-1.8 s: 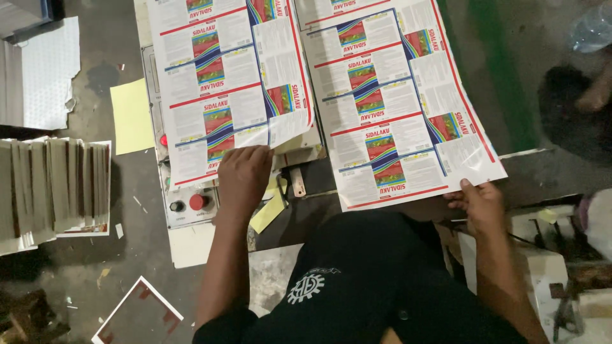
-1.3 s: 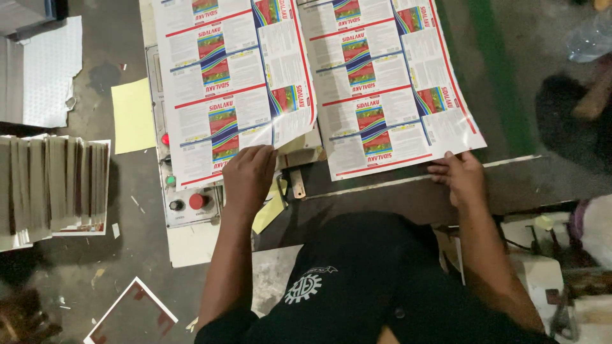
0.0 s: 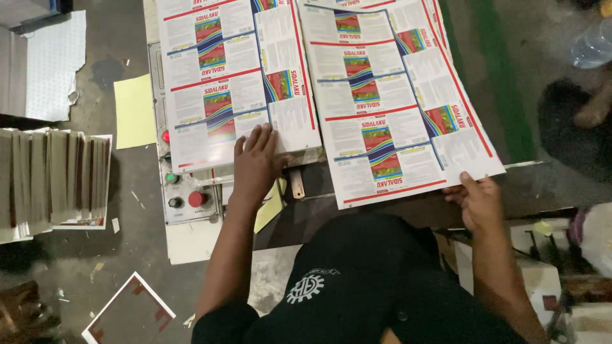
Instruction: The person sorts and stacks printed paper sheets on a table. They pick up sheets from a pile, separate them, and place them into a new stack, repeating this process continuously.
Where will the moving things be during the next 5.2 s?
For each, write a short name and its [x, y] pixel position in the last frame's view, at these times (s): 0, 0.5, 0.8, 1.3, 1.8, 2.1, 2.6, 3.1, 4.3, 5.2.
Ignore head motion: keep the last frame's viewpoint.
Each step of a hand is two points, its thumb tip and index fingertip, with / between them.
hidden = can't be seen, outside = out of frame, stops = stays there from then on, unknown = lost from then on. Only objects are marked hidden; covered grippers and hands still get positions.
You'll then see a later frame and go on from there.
printed label sheet: [392, 105] [407, 112] [405, 111] [393, 84] [403, 46] [403, 46] [403, 46] [403, 46] hidden hidden
printed label sheet: [234, 75] [235, 75] [237, 77] [233, 75] [277, 98] [302, 105] [390, 104] [410, 112] [389, 71] [389, 71]
printed label sheet: hidden hidden hidden hidden [184, 90] [184, 90] [184, 90] [235, 73] [239, 86] [382, 103]
left hand: [289, 156]/[273, 131] [266, 137]/[268, 132] [262, 131]/[259, 134] [260, 133]/[257, 134] [336, 177]/[335, 166] [356, 187]/[352, 172] [289, 165]/[275, 137] [266, 141]/[269, 136] [284, 154]/[281, 147] [297, 156]/[287, 138]
right hand: [464, 174]/[460, 170] [472, 184]/[468, 179] [468, 183]/[464, 181] [449, 150]/[446, 148] [393, 168]/[388, 157] [386, 166]/[382, 156] [465, 169]/[463, 159] [478, 183]/[478, 175] [440, 165]/[440, 155] [461, 168]/[459, 161]

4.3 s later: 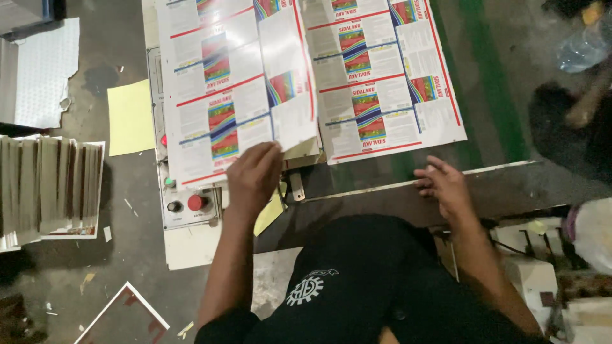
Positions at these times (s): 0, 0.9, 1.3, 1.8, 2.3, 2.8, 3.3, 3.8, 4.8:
printed label sheet: [239, 84] [376, 104] [404, 111] [403, 114] [394, 95] [400, 59] [400, 59] hidden hidden
printed label sheet: hidden [230, 84] [237, 81] [242, 87] [241, 87] [260, 94] [311, 107] [397, 104] [408, 105]
printed label sheet: hidden hidden hidden hidden hidden hidden [197, 109] [197, 109] [248, 88]
left hand: [281, 155]/[278, 148] [294, 158]/[284, 140] [278, 153]/[275, 142] [274, 151]/[272, 150] [271, 145]/[267, 144] [315, 164]/[313, 156] [339, 178]/[335, 166] [290, 170]/[287, 151] [275, 152]/[272, 148]
right hand: [433, 167]/[433, 158] [454, 170]/[451, 164] [476, 182]/[474, 175] [472, 186]/[469, 181] [455, 161]/[452, 157] [407, 171]/[404, 159] [400, 164]/[393, 163] [480, 175]/[477, 168] [463, 181]/[459, 176]

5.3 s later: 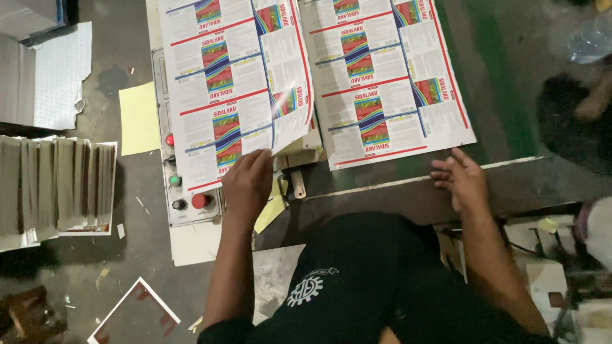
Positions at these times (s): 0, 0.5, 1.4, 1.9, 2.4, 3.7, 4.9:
printed label sheet: [239, 94] [286, 114] [400, 111] [408, 116] [390, 95] [405, 30] [405, 30]
printed label sheet: hidden [184, 109] [184, 109] [233, 79] [238, 93] [338, 106] [391, 105]
printed label sheet: hidden hidden hidden hidden hidden [204, 87] [230, 91]
left hand: [272, 159]/[269, 153] [353, 188]/[350, 178] [279, 159]/[273, 138] [261, 138]/[259, 137] [275, 155]/[272, 154] [284, 158]/[280, 144] [268, 161]/[265, 160]
right hand: [449, 158]/[448, 149] [365, 180]/[358, 173] [471, 180]/[469, 175] [476, 185]/[472, 182] [450, 158]/[447, 154] [436, 163]/[430, 160] [462, 176]/[458, 170]

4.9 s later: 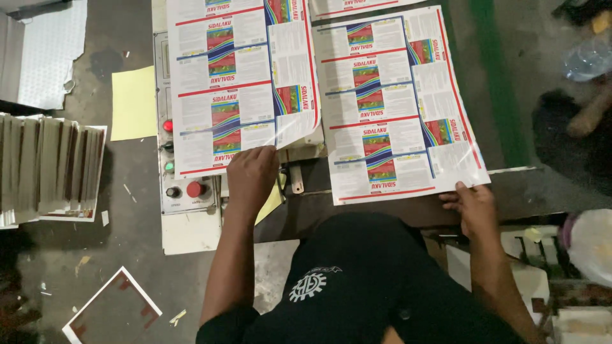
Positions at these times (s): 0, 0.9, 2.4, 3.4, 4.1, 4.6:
printed label sheet: [397, 110] outside outside outside outside hidden
printed label sheet: [244, 81] [301, 105] [406, 114] outside stops
printed label sheet: hidden [197, 67] [250, 76] [286, 119] [364, 107] [389, 107]
left hand: [275, 155]/[272, 154] [363, 181]/[362, 171] [285, 142]/[285, 140] [347, 187]/[345, 177] [294, 242]/[292, 239] [297, 254]/[296, 248]
right hand: [459, 184]/[456, 178] [369, 177]/[361, 168] [463, 184]/[460, 180] [356, 173]/[348, 167] [434, 164]/[430, 156] [457, 171]/[453, 166]

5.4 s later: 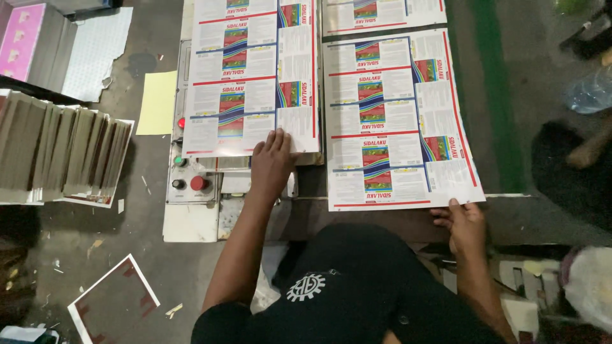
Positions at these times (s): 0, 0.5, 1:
printed label sheet: [394, 124] [394, 92] [405, 57]
printed label sheet: [252, 78] [255, 77] [284, 96]
left hand: [298, 152]/[284, 133] [285, 143]/[286, 138] [334, 170]/[332, 162]
right hand: [453, 199]/[449, 194] [444, 156]/[440, 153] [382, 173]/[378, 163]

